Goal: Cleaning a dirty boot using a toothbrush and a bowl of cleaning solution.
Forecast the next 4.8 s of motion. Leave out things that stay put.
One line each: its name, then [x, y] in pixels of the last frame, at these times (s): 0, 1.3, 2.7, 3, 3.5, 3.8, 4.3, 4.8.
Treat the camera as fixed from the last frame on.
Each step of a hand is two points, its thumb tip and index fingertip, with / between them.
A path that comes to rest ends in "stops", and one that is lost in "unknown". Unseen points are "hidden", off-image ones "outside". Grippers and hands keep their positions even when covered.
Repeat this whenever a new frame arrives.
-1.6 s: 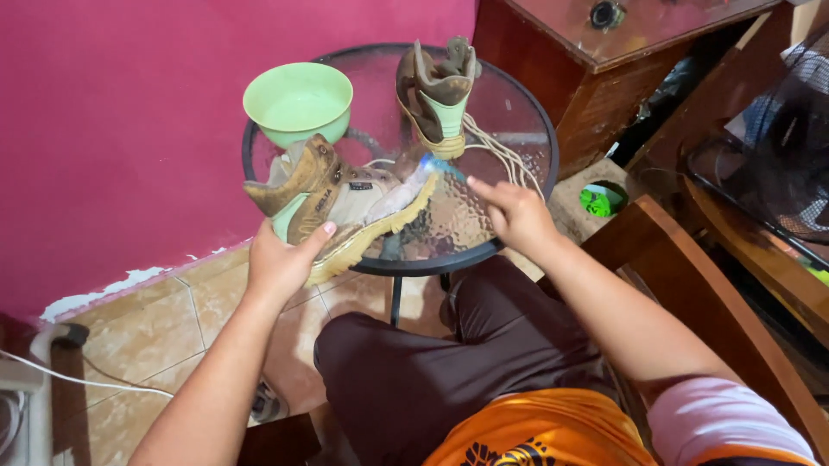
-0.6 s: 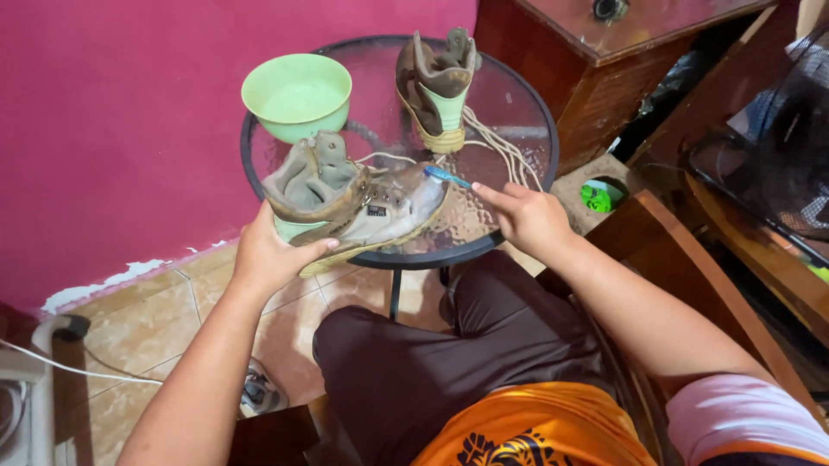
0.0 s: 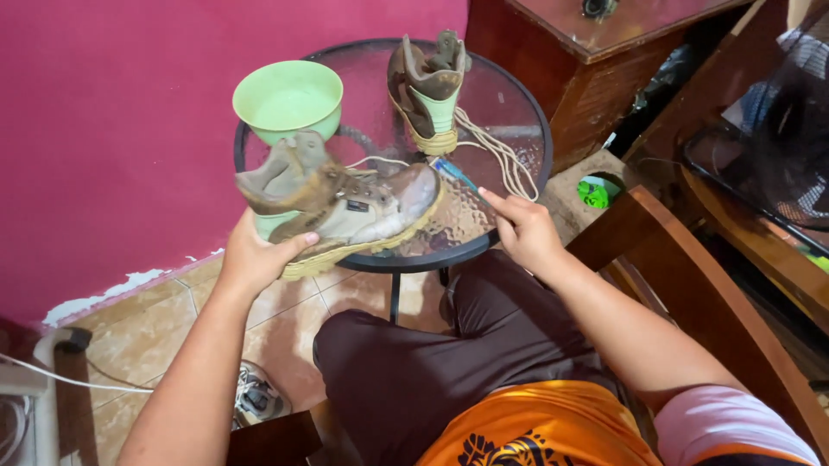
brown and green hiking boot: [337, 210] [324, 208] [343, 214] [332, 201] [336, 184] stops
blue toothbrush: [464, 179] [446, 197] [459, 154] [455, 185] [428, 213] [369, 186] [375, 201] [374, 213]
left hand: [319, 236]/[282, 200] [303, 225]/[273, 206] [324, 249]/[292, 206] [292, 228]/[248, 189] [355, 249]/[311, 200] [387, 269]/[354, 212] [388, 270]/[367, 229] [395, 273]/[382, 240]
right hand: [498, 213]/[481, 197] [473, 235]/[457, 214] [499, 183]/[476, 162] [491, 205]/[467, 190] [461, 221]/[439, 214] [412, 205]/[383, 195] [408, 216]/[393, 215] [405, 236]/[391, 225]

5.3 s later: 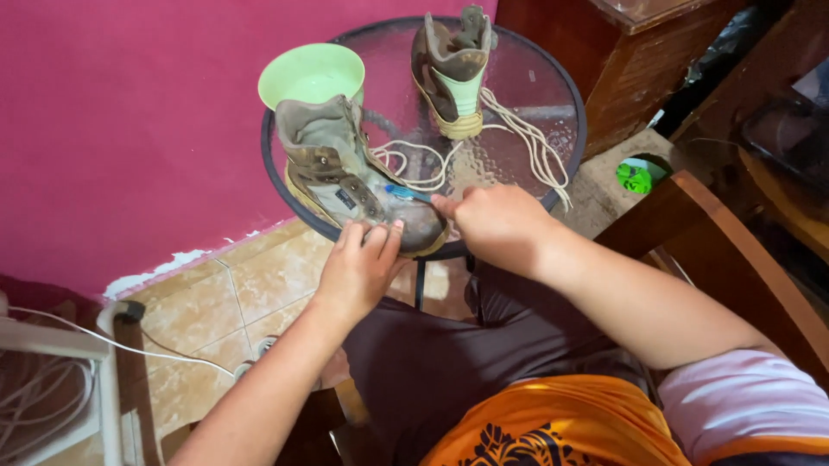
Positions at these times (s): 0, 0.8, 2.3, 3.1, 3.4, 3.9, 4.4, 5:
brown and green hiking boot: [352, 179] [346, 173] [369, 170] [362, 181] [347, 179] [353, 178] [349, 172] [356, 182]
blue toothbrush: [420, 197] [389, 182] [329, 79] [355, 120] [341, 155] [344, 166] [354, 170] [352, 169]
left hand: [409, 252]/[397, 224] [407, 253]/[396, 224] [339, 125]/[330, 126] [303, 153]/[317, 151] [293, 160]/[307, 163] [308, 175]/[318, 168] [290, 146]/[309, 157] [303, 145]/[305, 159]
right hand: [464, 218]/[442, 209] [429, 201]/[403, 192] [342, 63]/[346, 74] [395, 139]/[374, 128] [383, 169]/[367, 163] [387, 170]/[368, 159] [403, 153]/[383, 148] [398, 154]/[371, 145]

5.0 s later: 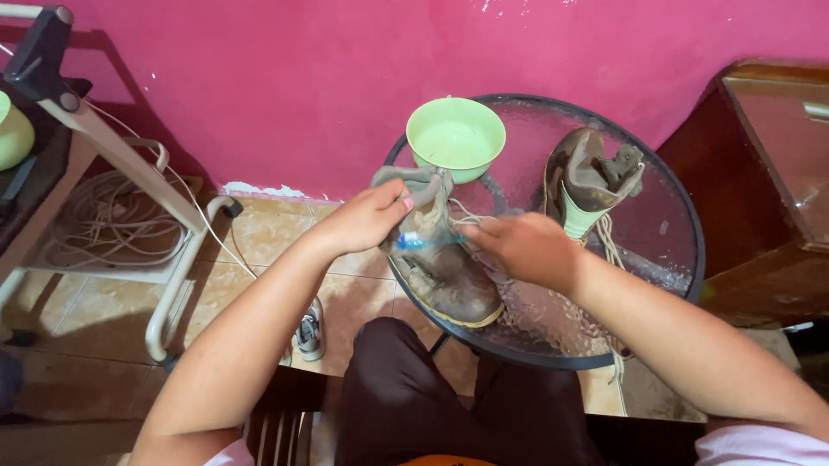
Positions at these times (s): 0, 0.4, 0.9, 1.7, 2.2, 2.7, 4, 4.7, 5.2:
brown and green hiking boot: [434, 252] [437, 250] [436, 268] [436, 265] [436, 263] [435, 264] [423, 267] stops
blue toothbrush: [438, 239] [465, 255] [465, 242] [464, 217] [442, 244] [439, 248] [435, 256] [485, 206] [463, 138]
left hand: [411, 203]/[407, 211] [414, 206]/[411, 212] [416, 208]/[416, 211] [409, 219]/[423, 212] [407, 214]/[418, 208] [411, 213]/[423, 207] [393, 210]/[409, 209] [393, 214]/[411, 215] [409, 215]/[426, 209]
right hand: [482, 249]/[465, 229] [507, 255]/[490, 247] [522, 251]/[500, 233] [497, 252]/[489, 236] [485, 264]/[461, 252] [483, 269]/[455, 257] [477, 276]/[449, 261] [514, 241]/[496, 218] [485, 131]/[485, 138]

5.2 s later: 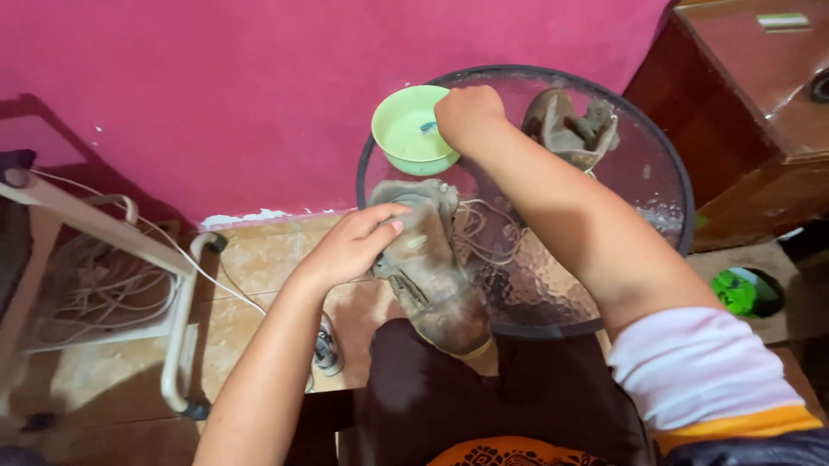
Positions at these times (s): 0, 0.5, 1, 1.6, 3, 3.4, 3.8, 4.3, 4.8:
brown and green hiking boot: [427, 269] [423, 267] [430, 255] [436, 256] [450, 244] [448, 243] [443, 239] [451, 243] [449, 243]
blue toothbrush: [431, 126] [447, 122] [462, 218] [448, 235] [461, 201] [445, 235] [448, 257] [474, 218] [470, 210]
left hand: [396, 223]/[412, 211] [407, 235]/[411, 227] [413, 190]/[419, 186] [416, 187]/[418, 187] [419, 182]/[425, 183] [420, 183]/[425, 184] [415, 178]/[418, 180] [421, 181]/[427, 183] [418, 179]/[421, 178]
right hand: [452, 114]/[453, 121] [472, 136]/[466, 135] [505, 245]/[484, 227] [492, 257]/[474, 244] [512, 225]/[478, 205] [505, 241]/[473, 222] [507, 263]/[471, 257] [525, 242]/[492, 223] [518, 234]/[485, 215]

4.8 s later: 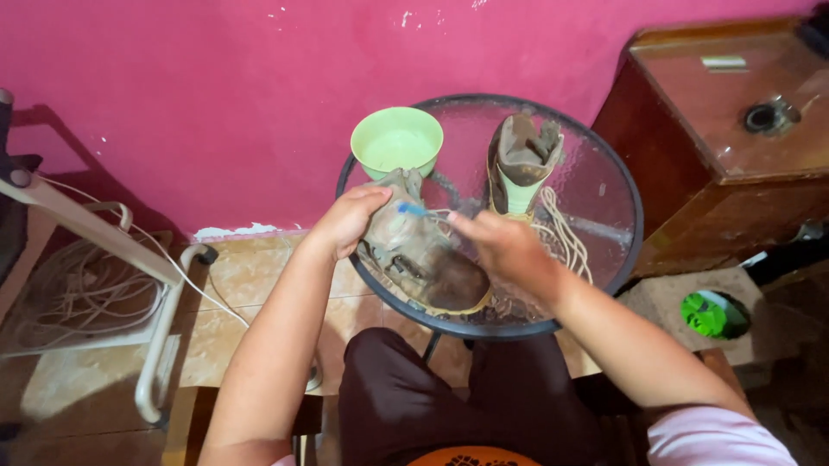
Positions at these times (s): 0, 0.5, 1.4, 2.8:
blue toothbrush: [433, 215] [415, 224] [421, 199] [423, 238]
left hand: [389, 188]/[394, 188] [390, 189]/[395, 191] [355, 156]/[416, 191] [395, 191]/[399, 203]
right hand: [476, 239]/[445, 219] [455, 246]/[427, 233] [460, 226]/[430, 208] [472, 246]/[446, 234]

